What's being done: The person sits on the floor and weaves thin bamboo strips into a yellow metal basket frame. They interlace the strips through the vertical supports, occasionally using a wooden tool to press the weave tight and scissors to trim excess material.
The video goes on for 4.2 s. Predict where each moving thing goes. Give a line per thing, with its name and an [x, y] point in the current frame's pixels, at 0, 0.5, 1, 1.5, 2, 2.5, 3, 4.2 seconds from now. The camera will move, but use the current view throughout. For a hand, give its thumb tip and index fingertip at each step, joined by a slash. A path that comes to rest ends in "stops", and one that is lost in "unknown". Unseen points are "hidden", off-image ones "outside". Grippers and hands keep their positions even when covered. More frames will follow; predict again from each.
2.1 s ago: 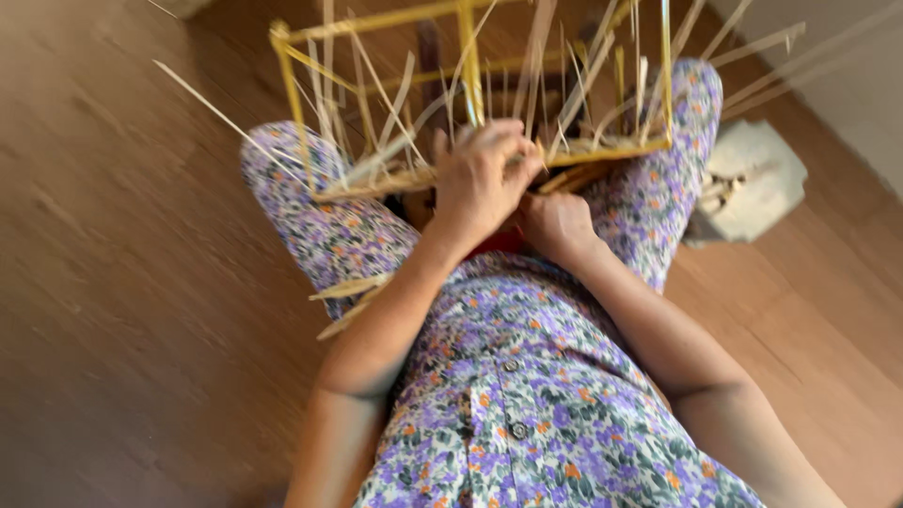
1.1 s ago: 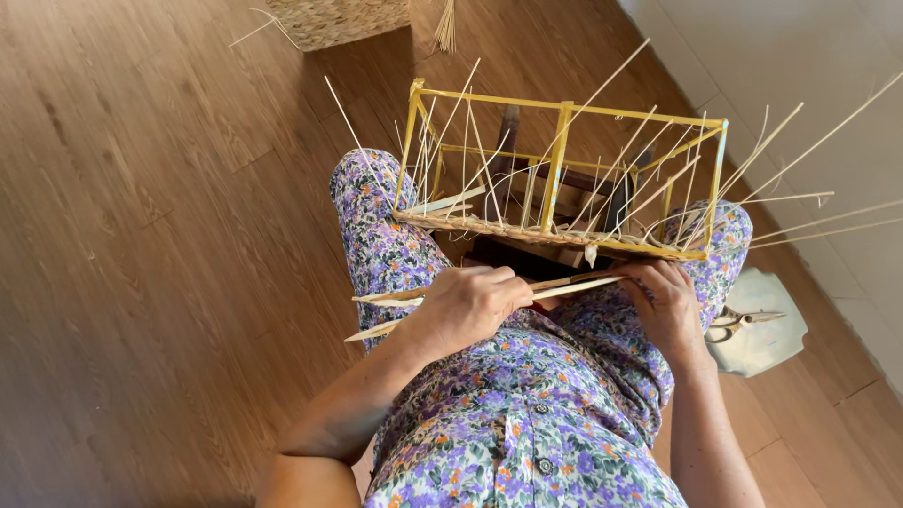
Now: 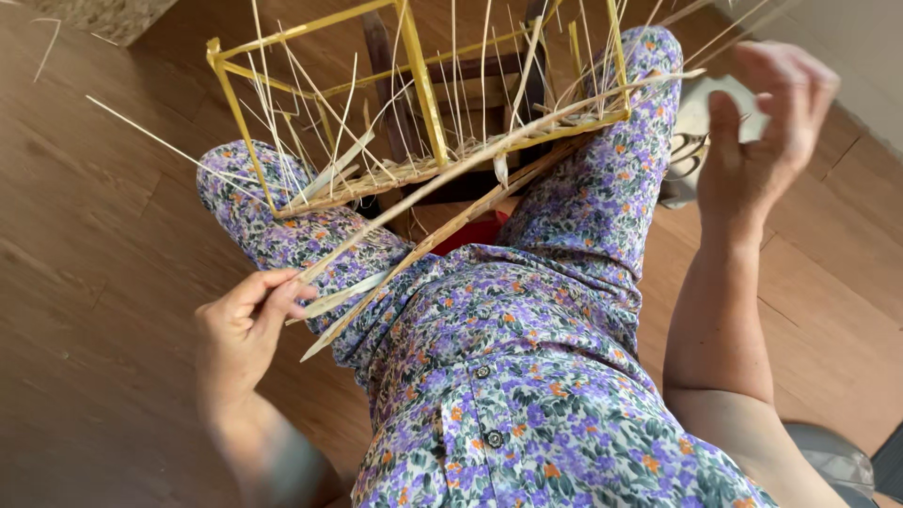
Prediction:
long flat weaving strip: [473, 161] [559, 169] [556, 178] [552, 157] [533, 135] [534, 157] [508, 175] [533, 164]
left hand: [294, 281]/[299, 266] [445, 299]/[428, 299] [434, 280]/[434, 289] [436, 306]/[429, 317] [425, 349]/[413, 354] [369, 375]/[361, 376] [371, 314]/[361, 278] [490, 232]/[478, 233]
right hand: [698, 100]/[689, 104] [455, 269]/[451, 279] [450, 274]/[445, 278] [470, 235]/[464, 243] [500, 186]/[502, 202] [525, 171]/[524, 180] [498, 195]/[496, 203] [541, 161]/[521, 168]

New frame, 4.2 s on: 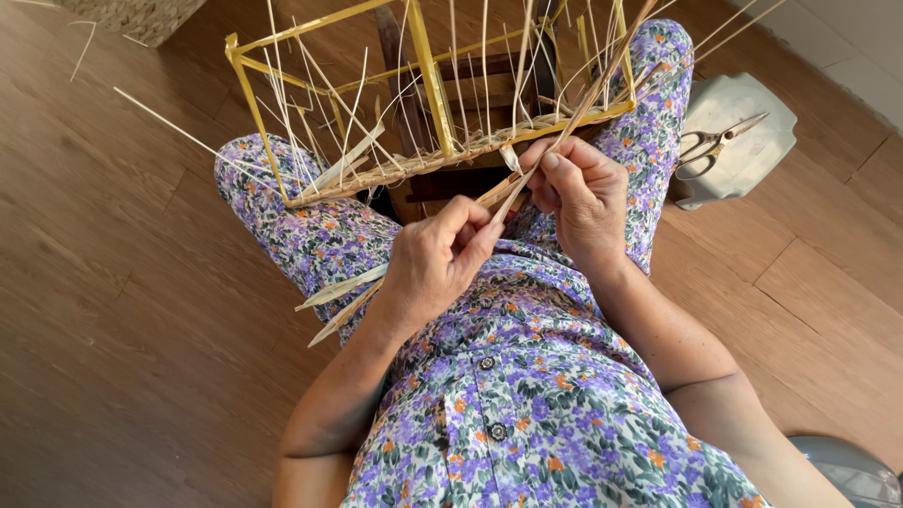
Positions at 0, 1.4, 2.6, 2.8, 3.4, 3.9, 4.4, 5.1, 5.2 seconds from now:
metal scissors: [715, 143] [715, 143] [718, 135] [772, 112] [583, 208] [598, 215] [813, 115] [708, 139] [709, 138]
long flat weaving strip: [543, 158] [544, 200] [547, 181] [517, 136] [488, 124] [538, 169] [520, 184] [560, 195] [561, 194]
left hand: [498, 225]/[486, 227] [504, 242]/[501, 240] [512, 211]/[502, 211] [462, 171]/[450, 173] [476, 185]/[461, 181] [514, 198]/[502, 186] [527, 191]/[502, 188] [550, 201]/[543, 196] [552, 202]/[545, 197]
right hand: [552, 155]/[531, 162] [757, 123]/[753, 132] [706, 109]/[713, 110] [748, 114]/[775, 90] [588, 263]/[596, 180] [590, 271]/[605, 190] [770, 101]/[781, 94] [656, 123]/[689, 126] [658, 111]/[696, 113]

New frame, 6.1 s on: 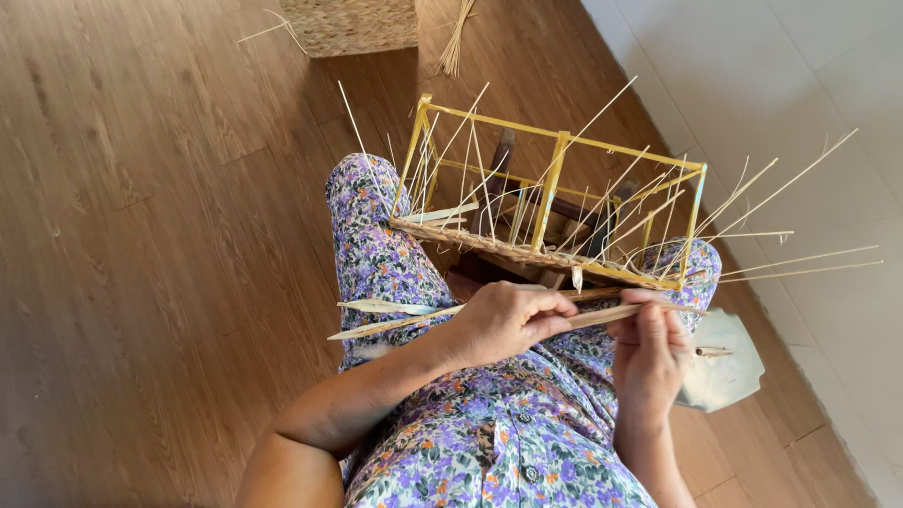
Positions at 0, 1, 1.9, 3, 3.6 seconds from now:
long flat weaving strip: [600, 316] [706, 448] [677, 352] [674, 324] [587, 283]
left hand: [573, 329]/[574, 312] [537, 372]/[537, 367] [559, 284]/[566, 274] [566, 279]/[564, 274] [567, 276]/[562, 274]
right hand: [656, 311]/[638, 302] outside [589, 299]/[597, 289] [568, 299]/[571, 290] [595, 297]/[606, 292]

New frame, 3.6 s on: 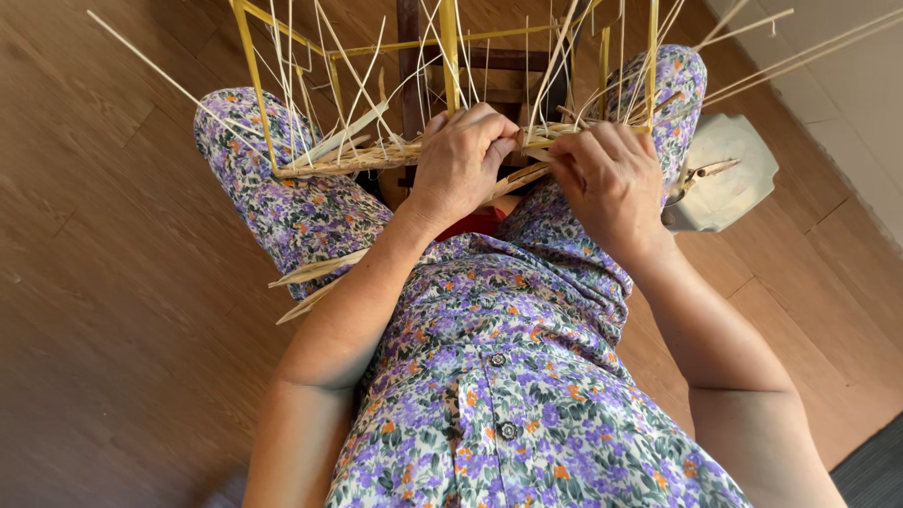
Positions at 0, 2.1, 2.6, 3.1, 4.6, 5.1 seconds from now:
long flat weaving strip: [540, 147] [549, 56] [543, 70] [536, 66] [535, 81] [575, 274]
left hand: [516, 144]/[510, 144] [525, 138]/[512, 144] [534, 153]/[518, 140] [530, 154]/[515, 135] [522, 135]/[508, 140] [522, 131]/[510, 142]

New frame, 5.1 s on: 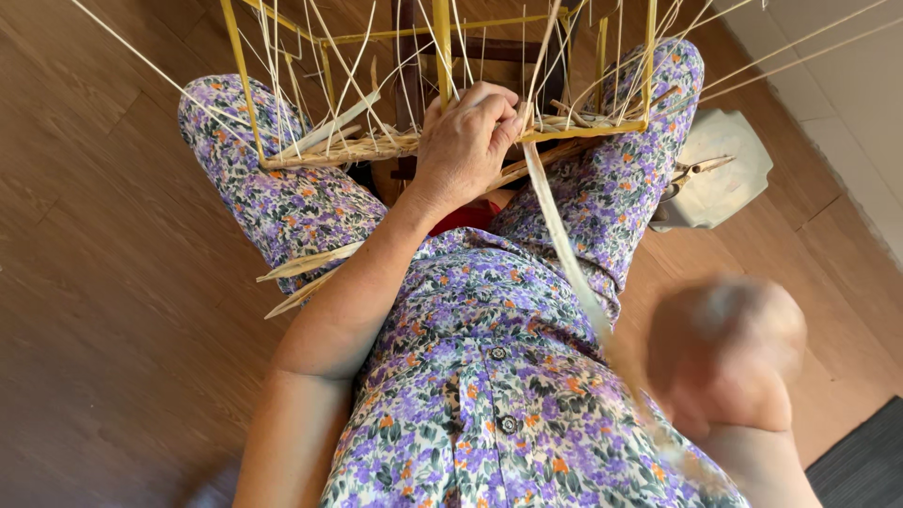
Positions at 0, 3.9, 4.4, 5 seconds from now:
long flat weaving strip: [571, 268] [549, 57] [545, 58] [536, 57]
left hand: [520, 122]/[507, 133] [521, 144]/[509, 126] [525, 139]/[516, 115] [526, 144]/[514, 133]

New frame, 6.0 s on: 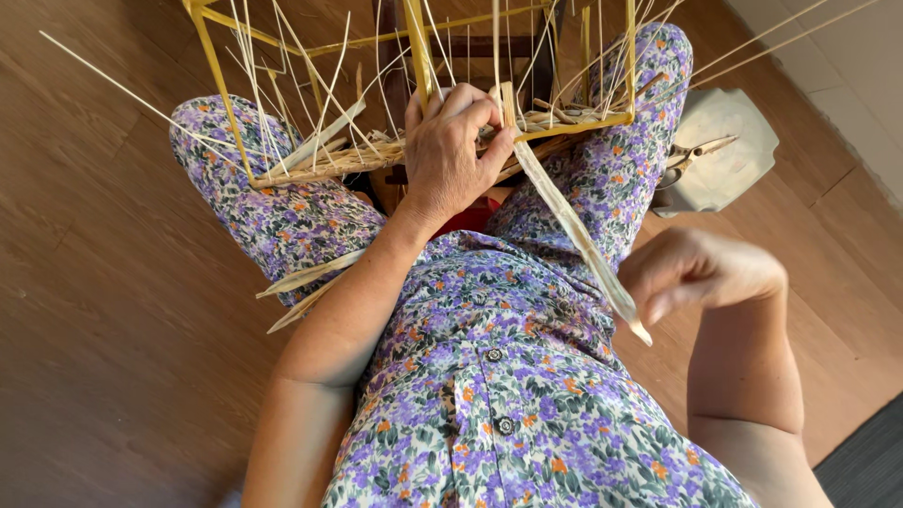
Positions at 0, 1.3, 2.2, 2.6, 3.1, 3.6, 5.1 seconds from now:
long flat weaving strip: [578, 237] [422, 169] outside outside outside outside outside
yellow metal basket frame: [420, 73] [417, 48] [451, 16] [449, 31] [452, 31] [450, 34] [446, 36]
left hand: [513, 131]/[495, 137] [522, 135]/[517, 126] [538, 85]/[525, 94] [540, 72]/[527, 88] [544, 81]/[529, 87] [525, 72]/[514, 74] [535, 115]/[527, 115]
right hand: [646, 309]/[616, 299] [562, 139]/[574, 102] [560, 106]/[556, 104] [737, 72]/[657, 87] [569, 48]/[548, 38] [553, 94]/[542, 92] outside

